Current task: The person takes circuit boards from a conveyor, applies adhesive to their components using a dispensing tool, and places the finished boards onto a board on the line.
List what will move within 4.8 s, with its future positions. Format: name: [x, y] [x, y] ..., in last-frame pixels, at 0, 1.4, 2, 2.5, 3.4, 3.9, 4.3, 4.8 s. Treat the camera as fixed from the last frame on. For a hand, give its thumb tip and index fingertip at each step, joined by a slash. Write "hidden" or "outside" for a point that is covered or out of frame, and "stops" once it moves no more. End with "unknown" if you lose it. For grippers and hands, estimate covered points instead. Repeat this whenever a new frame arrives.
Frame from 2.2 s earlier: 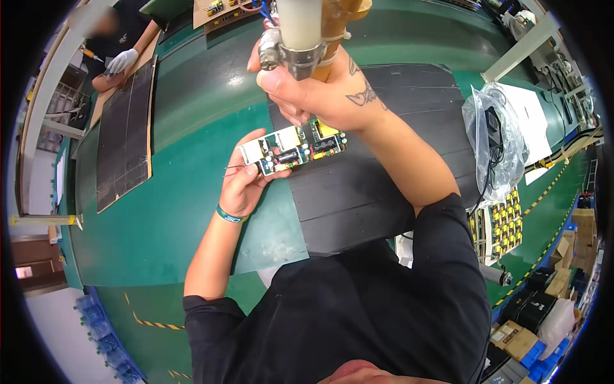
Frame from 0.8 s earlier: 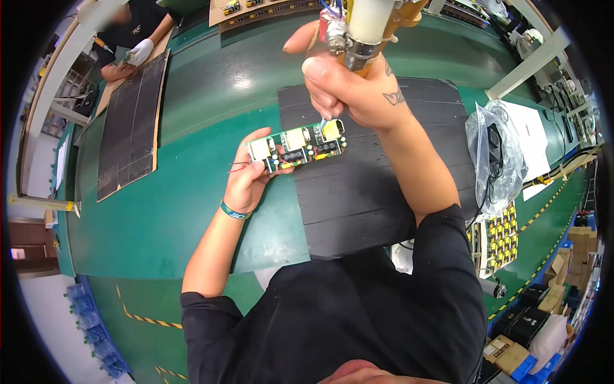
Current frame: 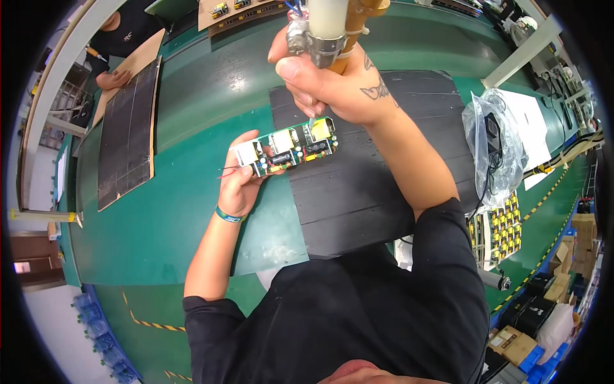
brass adhesive dispenser with green tape: [342, 17] [345, 8] [345, 7] [350, 8] [333, 21] [331, 32] [314, 38] [314, 32]
right hand: [277, 68]/[272, 62] [293, 49]/[288, 48] [291, 55]/[285, 50] [295, 52]/[281, 41] [279, 62]/[268, 49] [275, 70]/[257, 54] [255, 98]/[244, 80] [260, 89]/[250, 74]

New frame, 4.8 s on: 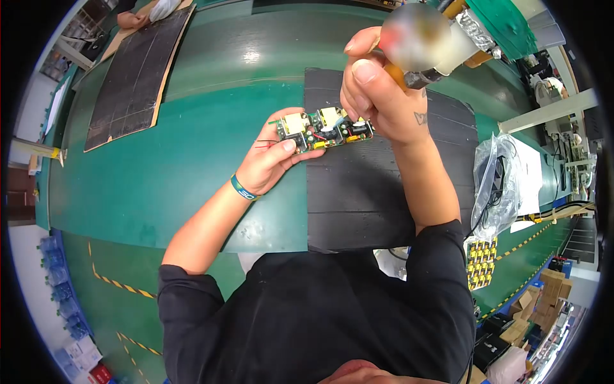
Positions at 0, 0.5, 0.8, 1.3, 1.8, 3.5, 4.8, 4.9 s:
brass adhesive dispenser with green tape: [432, 40] [436, 45] [427, 61] [421, 61] [425, 50] [435, 34] [399, 45] [399, 45]
long three-section circuit board: [324, 130] [329, 133] [328, 144] [325, 144] [327, 141] [153, 32] hidden hidden
left hand: [294, 141]/[302, 109] [303, 148]/[309, 112] [316, 161]/[321, 118] [317, 163]/[323, 120] [312, 159]/[316, 114] [149, 55]/[155, 47] [321, 131]/[332, 111] [322, 129]/[332, 108]
right hand: [356, 65]/[345, 45] [355, 65]/[339, 41] [334, 91]/[319, 59] [327, 98]/[321, 69] [335, 86]/[322, 55] [374, 46]/[364, 18] [367, 98]/[371, 79] [368, 99]/[371, 80]

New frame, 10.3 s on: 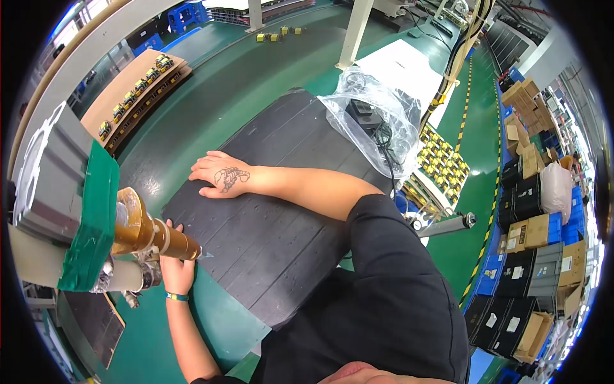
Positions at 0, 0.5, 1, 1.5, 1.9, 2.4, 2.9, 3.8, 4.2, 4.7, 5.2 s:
right hand: [204, 194]/[193, 178] [197, 183]/[188, 169] unknown

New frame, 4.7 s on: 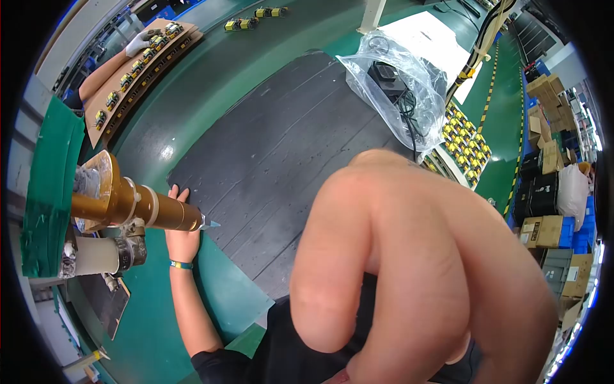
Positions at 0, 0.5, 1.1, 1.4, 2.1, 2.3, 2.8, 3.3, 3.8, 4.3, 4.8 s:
brass adhesive dispenser with green tape: [92, 202] [92, 202] [92, 202] [92, 202] [92, 202] [92, 202] [92, 202] [99, 203] [107, 209] [107, 219] [103, 208]
short two-section circuit board: [240, 24] [240, 24] [240, 24] [240, 24] [203, 18] [158, 79] [142, 242] [192, 240] [218, 218] [216, 221] [223, 220]
left hand: [193, 211]/[187, 191] [193, 213]/[186, 192] [198, 217]/[186, 197] [229, 224]/[218, 194] [233, 224]/[222, 193] [206, 211]/[192, 187] [178, 211]/[149, 199] [202, 241]/[183, 215] [210, 243]/[191, 212] [208, 248]/[187, 215] [213, 247]/[192, 215]
right hand: [320, 354]/[200, 366] [273, 330]/[163, 311] [309, 16]/[296, 4] outside [214, 49]/[221, 42] [181, 87]/[187, 93] [170, 178]/[178, 189] [118, 274]/[98, 218] [121, 251]/[113, 232] [124, 255]/[119, 240] [122, 238]/[123, 226]

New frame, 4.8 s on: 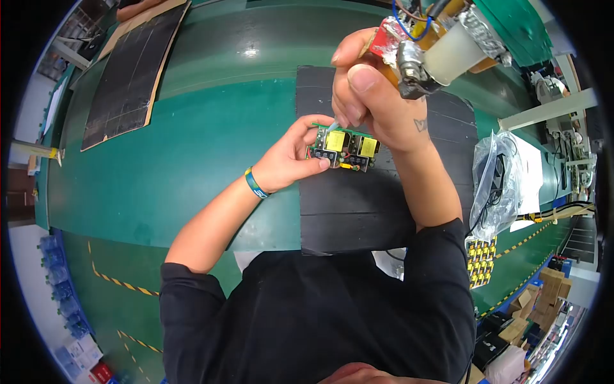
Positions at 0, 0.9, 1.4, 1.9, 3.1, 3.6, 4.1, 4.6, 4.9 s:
brass adhesive dispenser with green tape: [434, 46] [437, 40] [434, 40] [435, 38] [452, 37] [454, 34] [450, 31] [449, 26] [444, 23]
short two-section circuit board: [345, 149] [339, 137] [340, 139] [339, 138] [332, 128] [330, 127] [324, 125] [319, 123] [319, 121]
left hand: [328, 162]/[334, 119] [319, 144]/[323, 108] [320, 145]/[323, 109] [320, 146]/[323, 108] [315, 143]/[313, 97] [315, 140]/[312, 98] unknown
right hand: [346, 66]/[335, 58] [362, 63]/[347, 43] [353, 65]/[347, 52] [352, 69]/[350, 59] [375, 53]/[361, 41] [382, 43]/[379, 51] [394, 42]/[380, 34] [394, 41]/[396, 56] [388, 41]/[388, 53]

